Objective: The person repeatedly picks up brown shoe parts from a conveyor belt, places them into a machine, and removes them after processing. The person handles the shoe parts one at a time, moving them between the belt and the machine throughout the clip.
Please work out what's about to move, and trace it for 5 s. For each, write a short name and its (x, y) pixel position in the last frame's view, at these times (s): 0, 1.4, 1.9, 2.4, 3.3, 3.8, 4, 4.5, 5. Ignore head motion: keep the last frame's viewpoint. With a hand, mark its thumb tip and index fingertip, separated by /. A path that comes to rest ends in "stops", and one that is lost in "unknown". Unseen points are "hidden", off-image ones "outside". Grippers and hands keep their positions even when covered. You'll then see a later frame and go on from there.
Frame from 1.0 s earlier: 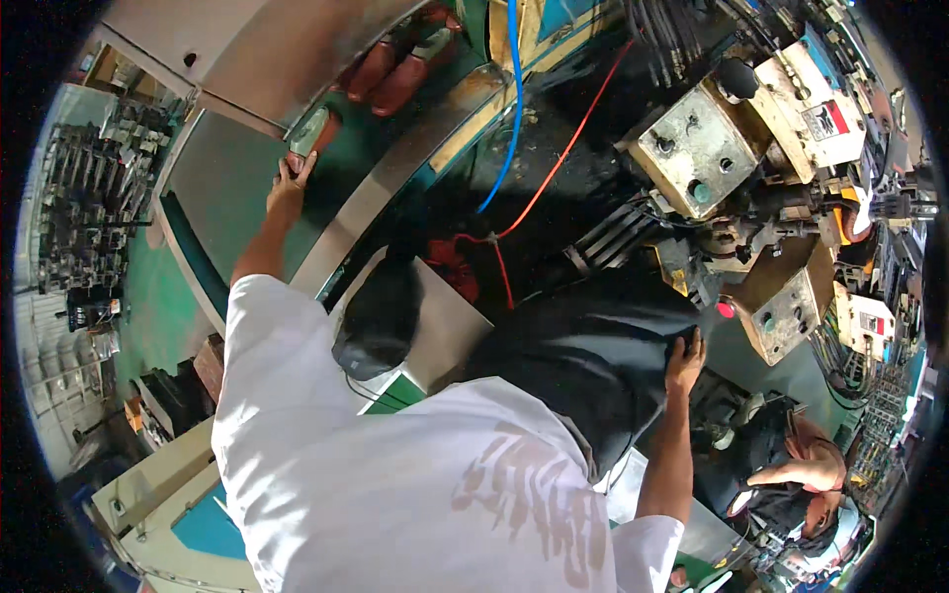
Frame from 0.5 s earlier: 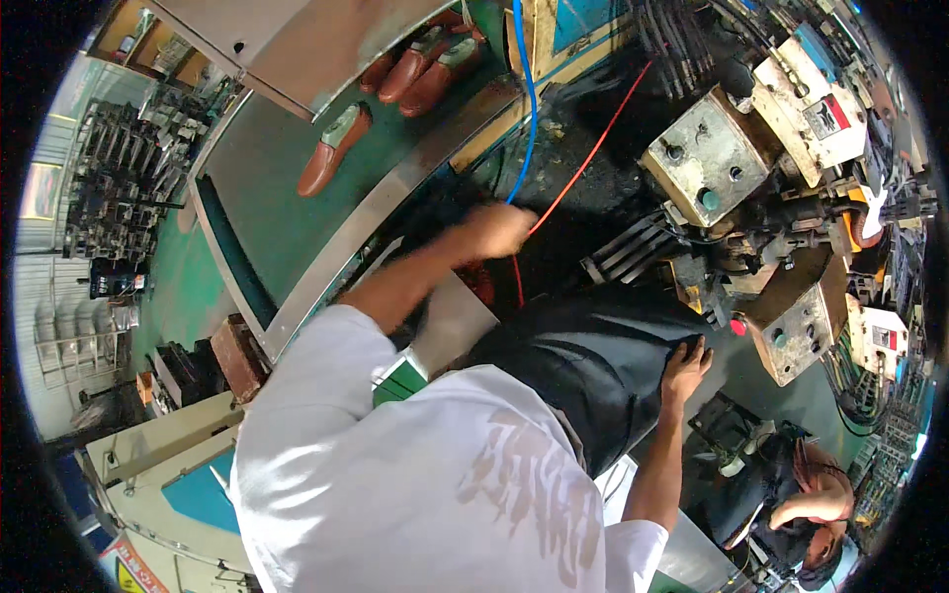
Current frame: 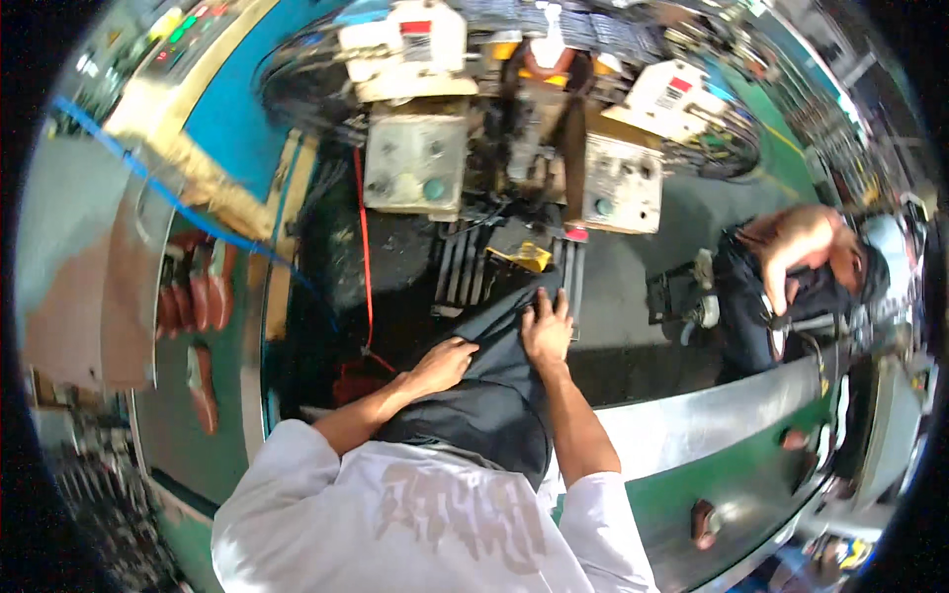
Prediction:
brown leather loafer on a last: (550, 44) (550, 44) (550, 44) (542, 114) (351, 242) (215, 372) (219, 369) (194, 373) (187, 367)
left hand: (469, 360)/(478, 348) (460, 188)/(466, 179) (498, 80)/(495, 89) (536, 94)/(542, 100) (343, 296)/(332, 243) (235, 402)/(220, 369) (244, 400)/(234, 371) (214, 402)/(209, 375) (208, 405)/(205, 378)
right hand: (529, 311)/(544, 289) (528, 311)/(543, 289) (529, 311)/(545, 290) (530, 309)/(546, 289) (544, 310)/(560, 288) (538, 305)/(550, 281) (538, 307)/(550, 283) (559, 306)/(573, 286) (554, 301)/(569, 282)

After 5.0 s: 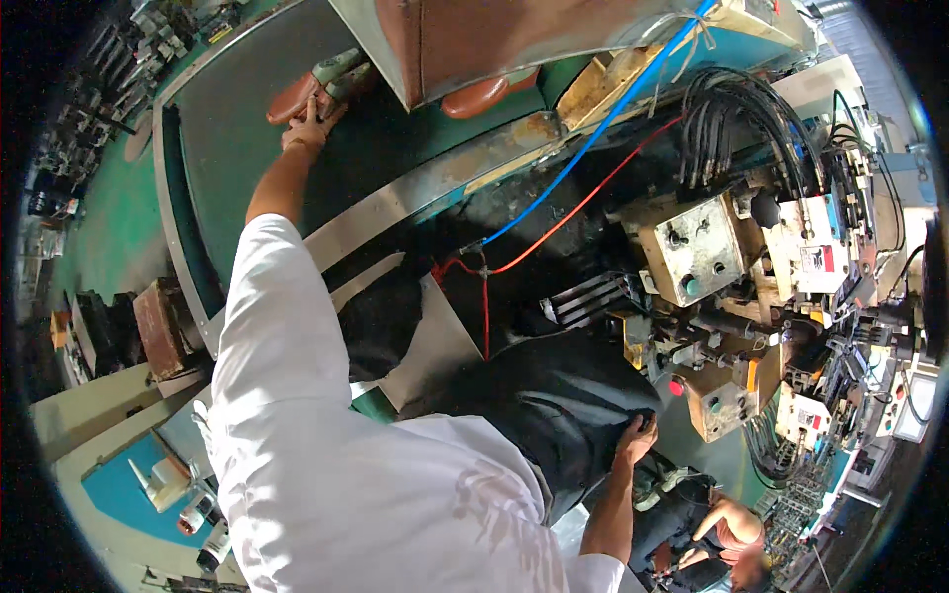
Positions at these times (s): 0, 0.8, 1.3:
left hand: (311, 135)/(340, 113) (617, 464)/(625, 475) (579, 476)/(580, 481)
right hand: (640, 414)/(655, 413) (606, 460)/(616, 458) (450, 581)/outside

